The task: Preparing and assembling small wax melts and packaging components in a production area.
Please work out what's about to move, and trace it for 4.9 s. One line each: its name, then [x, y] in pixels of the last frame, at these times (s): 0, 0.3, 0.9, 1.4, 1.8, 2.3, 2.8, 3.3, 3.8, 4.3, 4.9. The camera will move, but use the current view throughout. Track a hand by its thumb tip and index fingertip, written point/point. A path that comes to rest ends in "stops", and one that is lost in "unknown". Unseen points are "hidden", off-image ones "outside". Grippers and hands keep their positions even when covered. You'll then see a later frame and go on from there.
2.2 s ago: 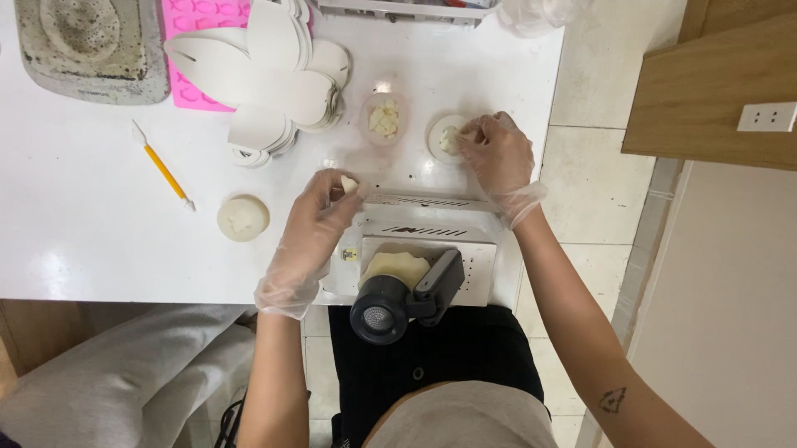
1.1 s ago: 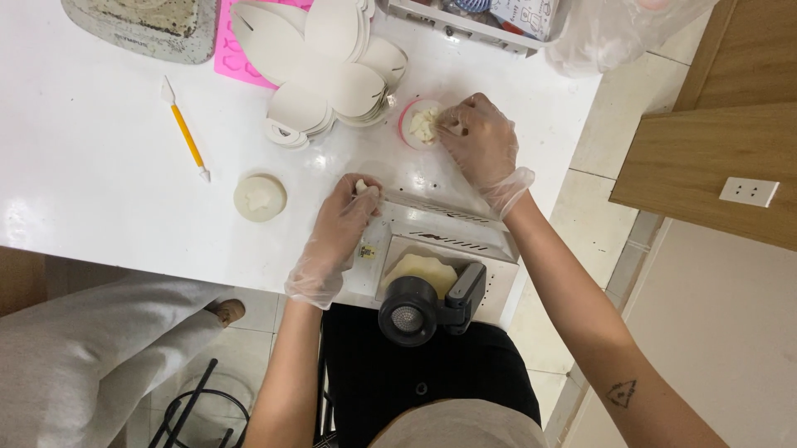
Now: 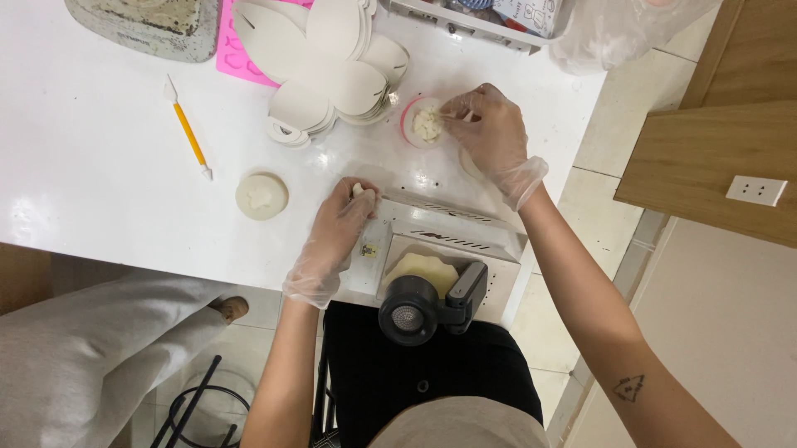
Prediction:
white wax chunk: [357, 189] [359, 189] [358, 190] [357, 191] [357, 192] [355, 193] [358, 192] [357, 195] [354, 190] [359, 194] [354, 207]
left hand: [371, 196]/[377, 195] [371, 195]/[377, 194] [371, 197]/[375, 194] [368, 197]/[374, 194] [368, 199]/[374, 197] [367, 200]/[372, 195] [370, 197]/[376, 196] [369, 201]/[375, 197] [366, 194]/[375, 192] [342, 183]/[364, 179] [337, 197]/[357, 190]
right hand: [443, 122]/[447, 112] [437, 125]/[441, 113] [446, 121]/[444, 102] [434, 129]/[437, 115] [429, 127]/[432, 111] [437, 125]/[444, 116] [498, 155]/[501, 148] [479, 141]/[487, 129] [417, 126]/[425, 117] [505, 132]/[510, 127] [496, 161]/[498, 151]

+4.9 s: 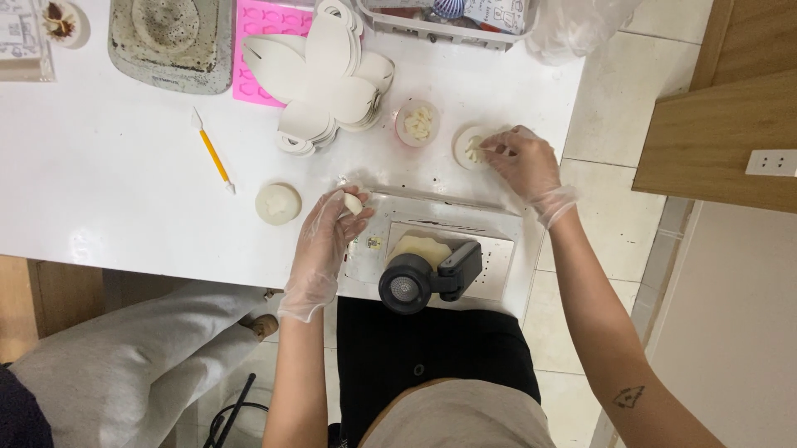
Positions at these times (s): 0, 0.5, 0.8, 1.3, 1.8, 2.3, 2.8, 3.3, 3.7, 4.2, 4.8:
translucent round silicone mold: [417, 122] [411, 134] [403, 139] [410, 130] [475, 153] [480, 221] [417, 171] [462, 145] [418, 133] [403, 122] [371, 101]
white wax chunk: [352, 203] [327, 239] [317, 227] [314, 204] [315, 149] [316, 100] [318, 58] stops
bunch of small white wax bits: [418, 122] [411, 133] [405, 139] [412, 129] [481, 151] [489, 220] [418, 166] [445, 144] [465, 127] [436, 124] [411, 100]
left hand: [336, 195]/[356, 190] [315, 221]/[342, 219] [302, 232]/[314, 206] [318, 222]/[311, 193] [321, 101]/[323, 79] [317, 101]/[313, 66] [358, 127]/[441, 124] [503, 185]/[474, 94] [382, 126]/[389, 50] [344, 112]/[369, 48] [299, 96]/[337, 54]
right hand: [486, 156]/[488, 147] [421, 150]/[425, 107] [400, 174]/[404, 104] [404, 158]/[412, 106] [445, 182]/[490, 118] [438, 245]/[502, 192] [374, 228]/[442, 146] [516, 141]/[480, 77] [540, 117]/[508, 62] [507, 104]/[446, 70] [502, 92]/[467, 72]

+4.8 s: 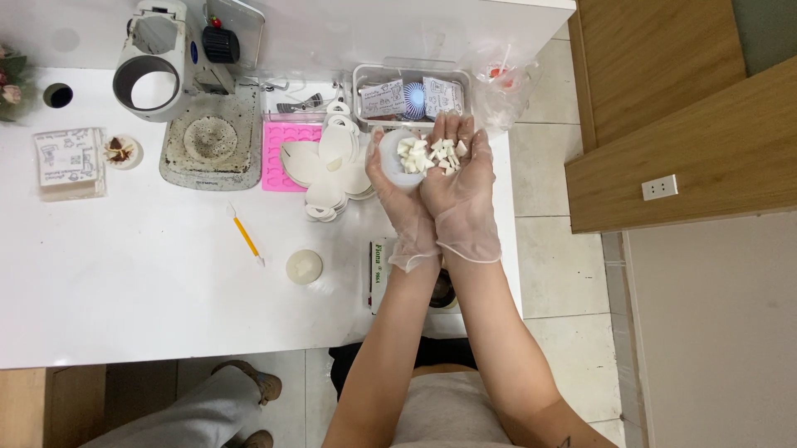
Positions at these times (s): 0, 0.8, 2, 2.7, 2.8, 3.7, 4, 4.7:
translucent round silicone mold: [403, 158] [368, 165] [336, 247] [339, 243] [339, 243] [340, 244] [343, 242] [349, 241]
bunch of small white wax bits: [427, 154] [370, 163] [339, 244] [342, 240] [343, 241] [344, 242] [347, 240] [353, 239]
left hand: [370, 152]/[386, 129] [332, 158]/[352, 134] [305, 245]/[312, 216] [308, 241]/[315, 212] [308, 242]/[316, 212] [311, 242]/[319, 215] [314, 239]/[324, 214] [320, 237]/[329, 213]
right hand: [485, 132]/[465, 123] [489, 126]/[495, 117] [489, 152]/[468, 161] [491, 151]/[453, 153] [488, 153]/[456, 149] [478, 189]/[471, 182] stops

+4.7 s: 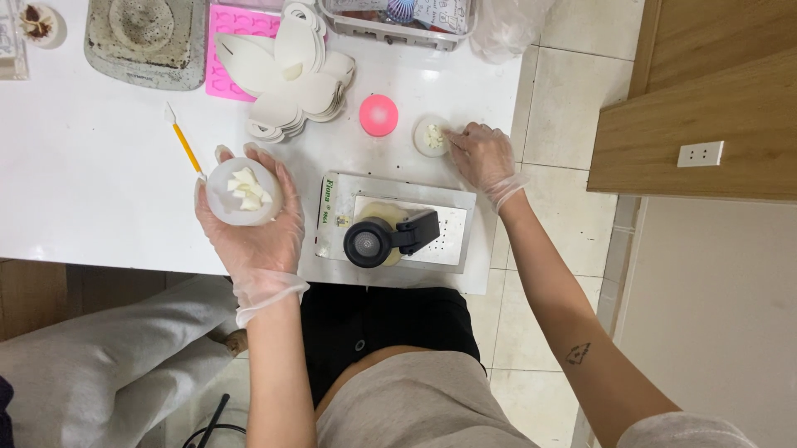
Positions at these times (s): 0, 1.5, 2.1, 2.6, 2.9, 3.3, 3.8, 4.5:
translucent round silicone mold: [243, 192] [251, 192] [254, 195] [291, 165] [318, 142] [308, 138] [321, 134] [346, 112]
bunch of small white wax bits: [249, 189] [255, 190] [259, 192] [297, 163] [323, 140] [312, 136] [322, 130] [346, 110]
left hand: [198, 183]/[219, 152] [205, 184]/[229, 152] [209, 186]/[233, 154] [246, 151]/[277, 117] [270, 122]/[317, 89] [262, 111]/[315, 86] [276, 112]/[331, 87] [283, 100]/[333, 55]
right hand: [451, 144]/[446, 135] [449, 149]/[437, 134] [448, 149]/[437, 137] [416, 133]/[408, 112] [345, 184]/[336, 154] [436, 107]/[440, 103] [432, 148]/[445, 149] [350, 177]/[363, 158]

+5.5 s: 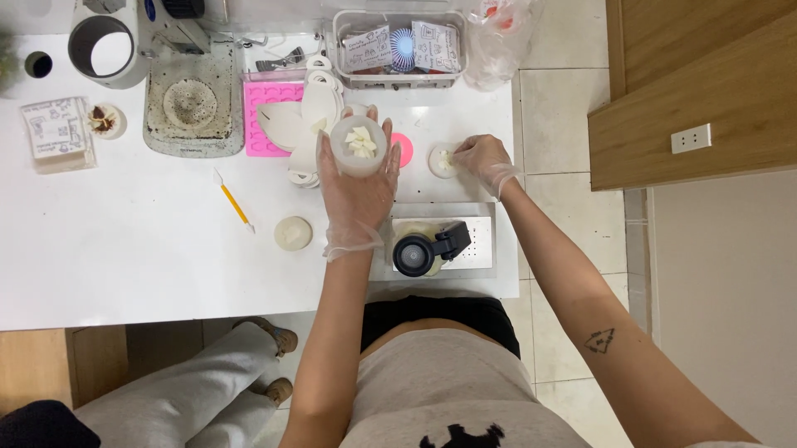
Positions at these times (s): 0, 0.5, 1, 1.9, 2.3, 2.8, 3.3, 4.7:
translucent round silicone mold: [359, 146] [416, 141] [416, 134] [400, 127] [303, 124] [254, 244] [247, 225] [251, 203]
bunch of small white wax bits: [360, 142] [416, 139] [439, 141] [432, 151] [426, 152] [344, 131] [334, 143] [350, 132]
left hand: [321, 135]/[350, 107] [394, 125]/[405, 93] [430, 116]/[407, 69] [383, 110]/[391, 59] [248, 111]/[281, 62] [213, 238]/[233, 211] [217, 215]/[245, 195] [225, 189]/[253, 177]
right hand: [454, 155]/[461, 155] [455, 113]/[432, 93] [458, 105]/[437, 80] [448, 121]/[429, 109] [431, 119]/[428, 115] [336, 104]/[328, 112] [338, 119]/[322, 128] [348, 126]/[341, 127]

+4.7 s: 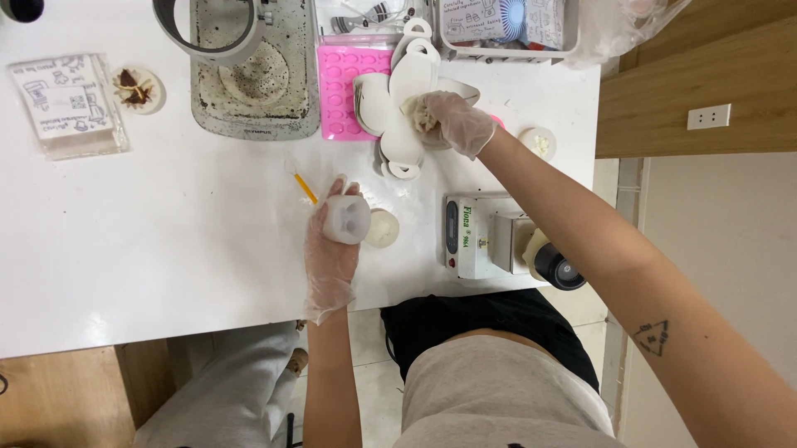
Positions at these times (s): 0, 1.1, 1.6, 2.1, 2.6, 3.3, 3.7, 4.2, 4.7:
translucent round silicone mold: [347, 219] [351, 214] [354, 208] [352, 212] [363, 229] [424, 280] [442, 299] [446, 308] [448, 305]
bunch of small white wax bits: [423, 117] [402, 123] stops
left hand: [320, 206]/[339, 183] [321, 200]/[342, 178] [323, 195]/[346, 175] [323, 198]/[344, 178] [335, 216]/[356, 194] [404, 274]/[407, 247] [423, 294]/[422, 267] [427, 305]/[425, 276] [429, 304]/[426, 275]
right hand: [420, 108]/[411, 109] [437, 110]/[425, 99] [413, 120]/[409, 110] [424, 108]/[423, 103] [553, 139]/[553, 134] [548, 153]/[545, 140] [549, 152]/[548, 143] [547, 150]/[543, 140] [541, 152]/[540, 142]

